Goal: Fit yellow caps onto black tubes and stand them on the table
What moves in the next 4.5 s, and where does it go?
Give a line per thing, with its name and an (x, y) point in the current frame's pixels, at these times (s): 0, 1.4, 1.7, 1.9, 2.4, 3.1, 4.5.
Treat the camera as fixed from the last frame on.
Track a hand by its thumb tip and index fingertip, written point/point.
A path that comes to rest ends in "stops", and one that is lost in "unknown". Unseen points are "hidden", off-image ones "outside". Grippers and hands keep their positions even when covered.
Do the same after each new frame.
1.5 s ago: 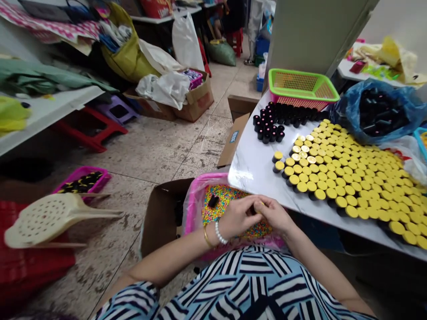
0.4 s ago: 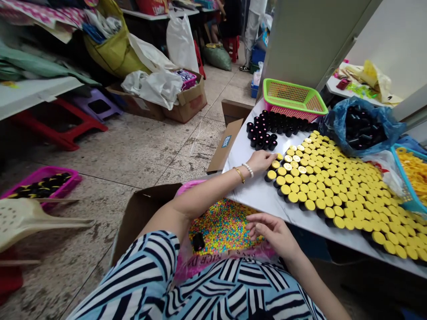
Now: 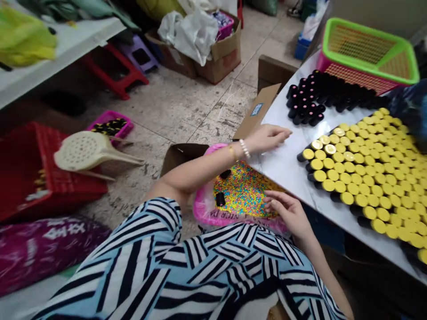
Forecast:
black tube: (220, 199) (248, 201) (260, 187) (272, 171) (267, 174) (258, 197) (271, 166)
yellow cap: hidden hidden (269, 209) (279, 174) (275, 175) (269, 198) (279, 164)
left hand: (287, 135)/(289, 140) (246, 205)/(256, 199) (259, 188)/(268, 179) (272, 175)/(279, 168) (272, 182)/(278, 172) (265, 202)/(272, 191) (276, 170)/(279, 162)
right hand: (271, 201)/(265, 193) (270, 199)/(269, 197) (274, 204)/(268, 198) (284, 177)/(282, 172) (280, 172)/(281, 171) (271, 196)/(264, 193) (277, 163)/(283, 156)

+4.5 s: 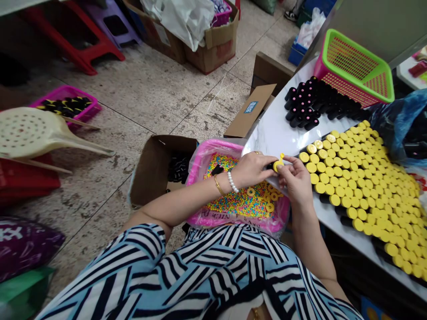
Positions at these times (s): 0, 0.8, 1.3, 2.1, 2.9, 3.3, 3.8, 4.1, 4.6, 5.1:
black tube: (272, 166) (267, 165) (267, 166) (272, 168) (273, 175) (272, 168) (275, 170) (274, 171) (273, 170) (265, 196)
yellow cap: (278, 165) (274, 164) (277, 164) (280, 170) (278, 170) (278, 168) (279, 167) (277, 168) (277, 168) (269, 188)
left hand: (275, 171)/(278, 163) (269, 172)/(274, 164) (270, 177)/(272, 168) (273, 175)/(279, 166) (280, 166)/(282, 166) (280, 173)/(282, 163) (275, 169)/(282, 162) (277, 167)/(283, 165) (278, 174)/(284, 161) (267, 195)/(276, 169)
right hand: (279, 164)/(282, 157) (272, 163)/(272, 156) (276, 165)/(276, 160) (285, 169)/(287, 167) (279, 165)/(282, 167) (282, 164)/(283, 165) (285, 163)/(285, 165) (282, 163)/(283, 166) (282, 162)/(283, 165) (279, 197)/(274, 183)

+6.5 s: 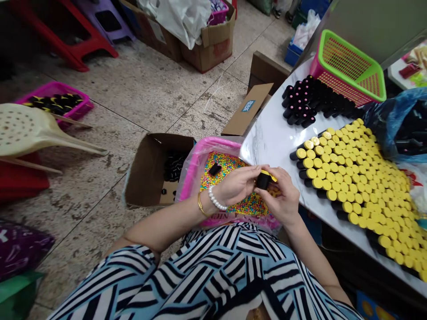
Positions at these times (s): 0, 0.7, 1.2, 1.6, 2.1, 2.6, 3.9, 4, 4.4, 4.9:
black tube: (264, 180) (268, 161) (264, 164) (263, 166) (264, 166) (264, 164) (282, 148) stops
yellow cap: (269, 175) (274, 162) (271, 164) (269, 165) (269, 166) (269, 162) (285, 145) (289, 144) stops
black tube: (215, 170) (215, 170) (215, 170) (215, 170) (215, 170) (215, 170) hidden hidden (238, 194) (243, 196)
left hand: (264, 169)/(272, 170) (274, 166)/(279, 154) (269, 166)/(273, 157) (265, 169)/(270, 161) (264, 169)/(270, 162) (270, 155)/(273, 160) (221, 176)/(217, 174) (227, 182)/(226, 182) (239, 194)/(244, 189) (244, 199)/(245, 197)
right hand: (259, 188)/(266, 169) (289, 167)/(293, 151) (278, 129)/(277, 108) (288, 168)/(293, 154) (271, 162)/(273, 161) (271, 162)/(270, 160) (276, 161)/(274, 151) (261, 186)/(257, 176) (250, 193)/(252, 186) (262, 197)/(264, 194)

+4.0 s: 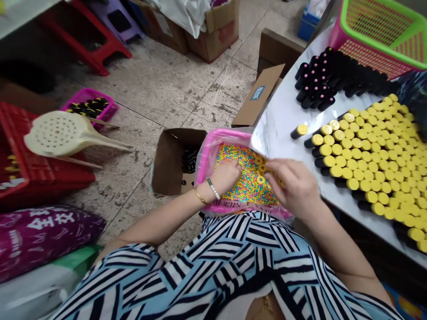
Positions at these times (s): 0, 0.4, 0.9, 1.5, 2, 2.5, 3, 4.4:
black tube: hidden (250, 183) (255, 186) (261, 189) (254, 191) (263, 180) (260, 177) (277, 149)
yellow cap: hidden hidden (278, 184) (281, 194) (280, 195) (285, 194) hidden (283, 146)
left hand: (239, 172)/(238, 172) (251, 184)/(256, 178) (256, 188)/(258, 186) (260, 190)/(269, 186) (255, 191)/(260, 190) (262, 183)/(269, 175) (260, 181)/(266, 174) (278, 152)/(286, 143)
right hand: (273, 175)/(268, 164) (262, 182)/(264, 176) (275, 186)/(277, 183) (283, 193)/(285, 191) (281, 195)/(284, 192) (288, 193)/(288, 189) (272, 191)/(271, 190) (286, 143)/(285, 139)

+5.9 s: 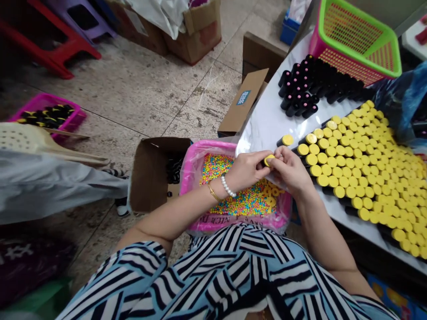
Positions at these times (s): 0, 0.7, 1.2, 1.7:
black tube: (282, 142) (282, 142) (295, 144) hidden
yellow cap: (288, 140) (288, 140) (300, 139) hidden
black tube: (264, 163) (266, 152) (290, 136) (305, 135)
yellow cap: (270, 160) (270, 148) (293, 131) (309, 131)
left hand: (270, 169)/(274, 163) (272, 155)/(274, 146) (296, 148)/(291, 124) (318, 130)/(308, 118)
right hand: (267, 160)/(276, 160) (279, 175)/(276, 169) (337, 219)/(335, 212) (392, 153)/(401, 136)

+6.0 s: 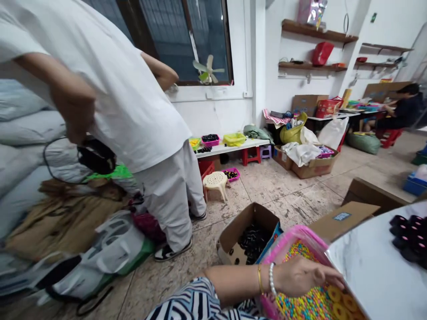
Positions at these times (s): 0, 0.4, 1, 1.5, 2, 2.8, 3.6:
black tube with yellow cap: hidden hidden hidden hidden outside outside (382, 285)
left hand: (324, 275)/(346, 278) (310, 268)/(322, 266) (316, 274)/(320, 268) (328, 278)/(329, 269) (337, 274)/(346, 265) (354, 270)/(357, 266) (390, 287)/(386, 284)

